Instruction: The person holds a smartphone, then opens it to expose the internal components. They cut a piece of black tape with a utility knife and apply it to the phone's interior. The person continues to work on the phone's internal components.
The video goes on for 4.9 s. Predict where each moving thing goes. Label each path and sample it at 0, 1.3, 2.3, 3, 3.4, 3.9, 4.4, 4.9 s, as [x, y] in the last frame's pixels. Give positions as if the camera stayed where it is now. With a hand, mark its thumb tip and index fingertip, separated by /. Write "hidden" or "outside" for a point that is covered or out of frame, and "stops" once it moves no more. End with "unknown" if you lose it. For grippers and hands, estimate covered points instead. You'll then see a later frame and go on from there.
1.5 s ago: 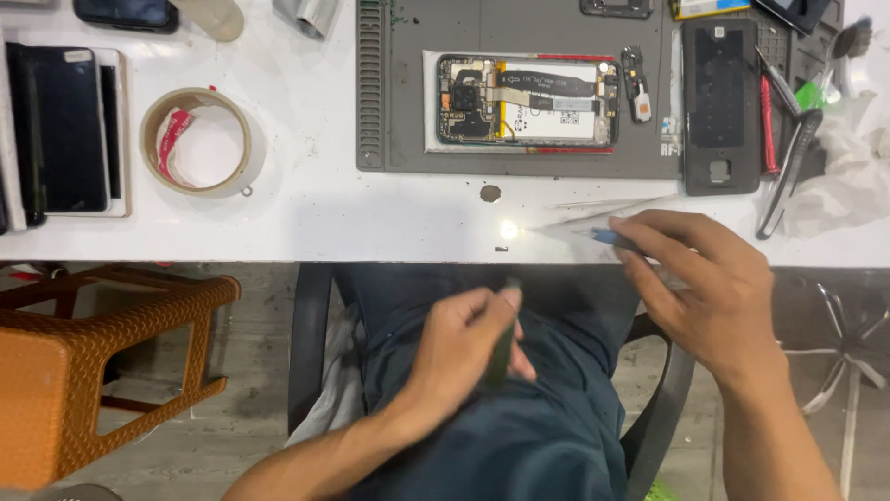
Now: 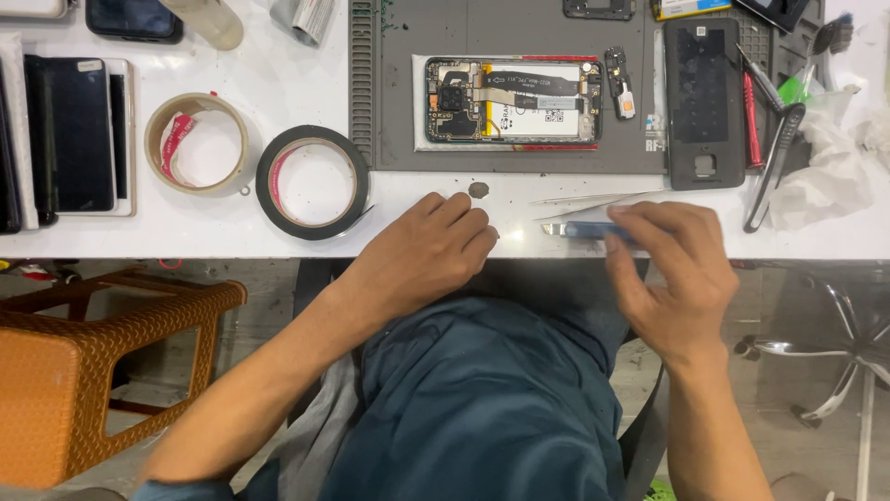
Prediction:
blue utility knife: [605, 231] [625, 224] stops
left hand: [467, 223]/[467, 245] [559, 135]/[561, 89] [561, 152]/[559, 89] [564, 150]/[556, 88] [562, 149]/[556, 89] [563, 150]/[559, 88] [567, 168]/[579, 86] [575, 152]/[588, 67]
right hand: [615, 226]/[617, 215] [601, 83]/[601, 79] [592, 93]/[593, 83] [593, 90]/[591, 79] [594, 95]/[591, 80] [595, 103]/[592, 82] [644, 76]/[625, 67] [675, 132]/[655, 128]

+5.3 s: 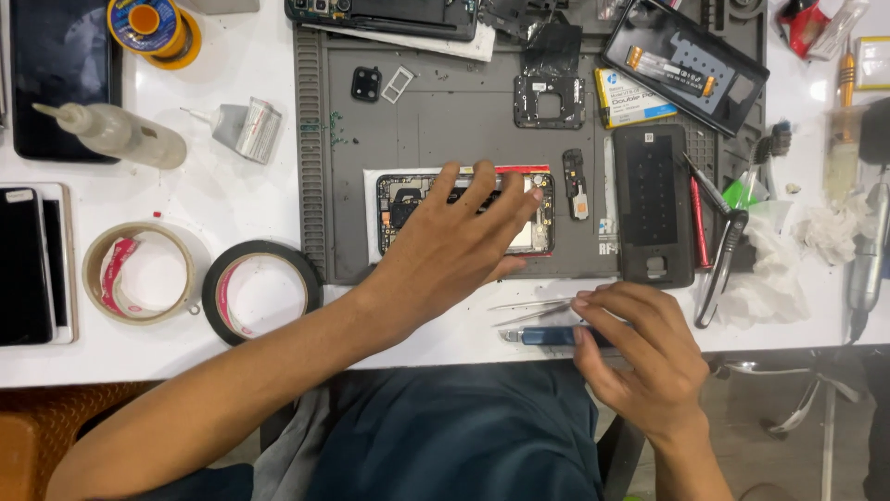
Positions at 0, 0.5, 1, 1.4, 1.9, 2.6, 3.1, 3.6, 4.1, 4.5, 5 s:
black tape roll: [261, 294] [272, 310] [409, 380] [451, 441] [451, 400] [457, 410] stops
blue utility knife: [563, 335] [563, 335] [563, 335] [563, 335] [563, 335] [563, 335] [561, 339] [506, 355] [497, 363] [490, 367] [485, 369]
left hand: [526, 268]/[534, 186] [320, 365]/[304, 346] [446, 444]/[422, 413] [466, 426]/[446, 378] [468, 402]/[457, 367] [453, 380]/[455, 360] [451, 357]/[446, 365] [453, 353]/[449, 364] [453, 352]/[452, 364] stops
right hand: [581, 320]/[580, 307] [474, 376]/[481, 363] [441, 409]/[435, 378] [458, 402]/[462, 400] [450, 378]/[450, 367] [463, 360]/[465, 361] [551, 349]/[563, 325] [535, 379]/[508, 334] [529, 377]/[516, 341] stops

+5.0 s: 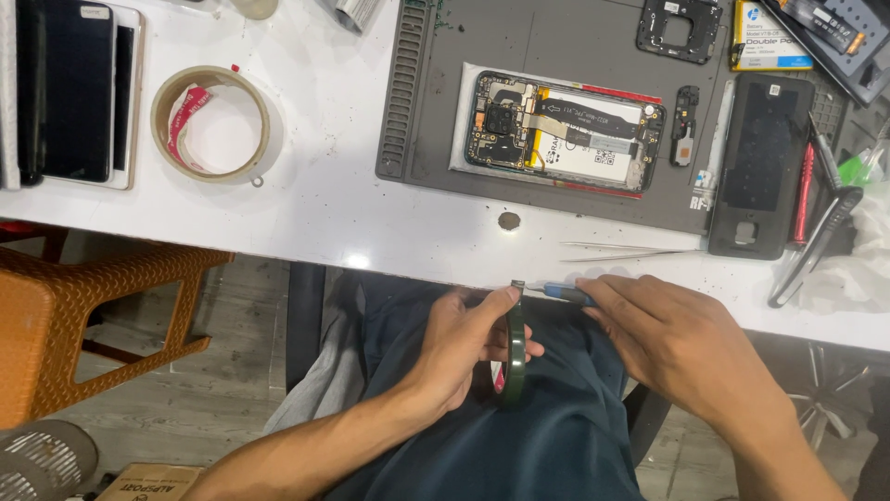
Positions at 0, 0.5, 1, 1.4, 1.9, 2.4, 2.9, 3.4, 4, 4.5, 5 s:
black tape roll: [509, 352] [509, 353] [509, 360] [300, 172] [306, 172] [306, 172] [306, 172] [306, 172] [514, 335] [520, 366] [534, 351]
blue utility knife: [577, 295] [589, 296] [630, 302] [650, 298] [658, 294] [727, 281] [727, 281] [727, 281] [727, 281] [673, 314] [585, 318]
small piece of black tape: hidden hidden [531, 280] [531, 280] [531, 280] [542, 256] [557, 221] [537, 263] stops
left hand: [515, 287]/[509, 301] [516, 286]/[505, 302] [522, 318]/[506, 316] [370, 232]/[335, 176] [494, 292]/[494, 256] [529, 290]/[523, 298] [554, 210]/[551, 204] [523, 234]/[528, 222] [490, 342]/[517, 300] [509, 334]/[507, 334] [534, 303]/[528, 294]
right hand: [592, 324]/[580, 284] [605, 325]/[592, 284] [626, 321]/[626, 289] [651, 304]/[638, 273] [658, 298]/[632, 272] [652, 302]/[655, 287] [547, 243]/[552, 225] [552, 251]/[554, 240] [621, 281]/[625, 276] [658, 310]/[669, 287] [536, 335]/[556, 317]

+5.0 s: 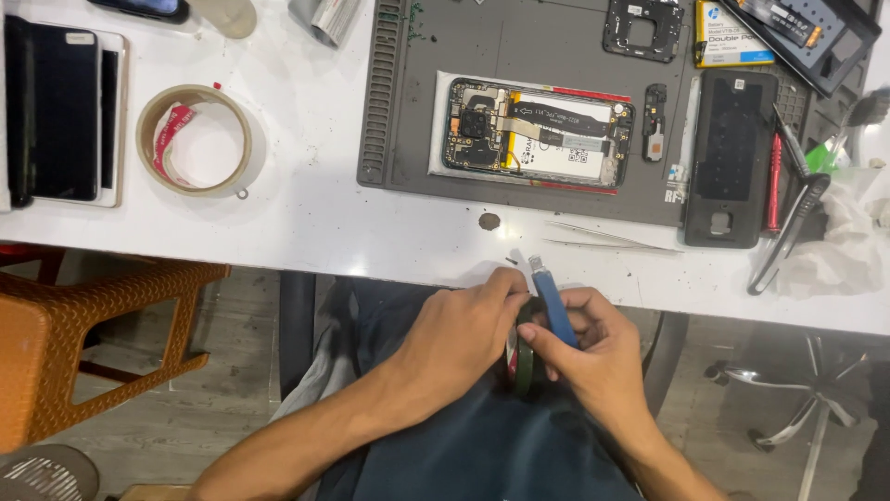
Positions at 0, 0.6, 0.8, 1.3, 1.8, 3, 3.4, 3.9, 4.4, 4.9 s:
black tape roll: [521, 348] [523, 344] [506, 342] [515, 346] [514, 345] [512, 343] [512, 343] [512, 344] [512, 344] [515, 403]
blue utility knife: [553, 306] [558, 292] [608, 291] [583, 296] [570, 292] [571, 290] [573, 292] [573, 293] [577, 293] [617, 288]
left hand: [520, 301]/[514, 292] [539, 315]/[533, 337] [524, 299]/[528, 331] [528, 288]/[538, 334] [526, 287]/[540, 333] [521, 285]/[541, 330] [520, 286]/[542, 328] [521, 286]/[542, 329] [520, 285]/[542, 327] [542, 370]/[528, 389]
right hand: [523, 332]/[542, 314] [561, 310]/[555, 299] [621, 315]/[603, 282] [622, 331]/[595, 286] [590, 323]/[587, 288] [585, 314]/[584, 286] [587, 313]/[586, 285] [588, 314]/[584, 283] [598, 316]/[593, 286] [628, 301]/[626, 280]

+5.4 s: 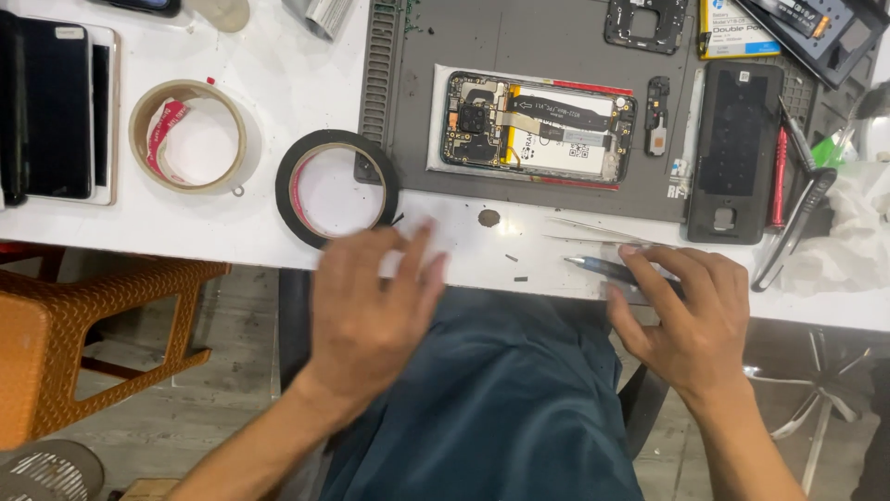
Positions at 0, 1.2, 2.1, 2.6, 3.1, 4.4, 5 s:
blue utility knife: [623, 274] [642, 266] stops
small piece of black tape: [520, 278] [528, 281] [495, 109] [494, 107] [493, 107] [495, 107] [504, 97]
left hand: [447, 252]/[421, 229] [520, 286]/[512, 285] [497, 182]/[481, 118] [499, 183]/[482, 119] [500, 181]/[485, 118] [501, 179]/[489, 116] [499, 181]/[494, 120]
right hand: [616, 277]/[624, 256] [543, 285]/[541, 272] [511, 89]/[516, 101] [506, 93]/[518, 108] [509, 99]/[526, 110] [513, 100]/[527, 114] [523, 80]/[533, 102]

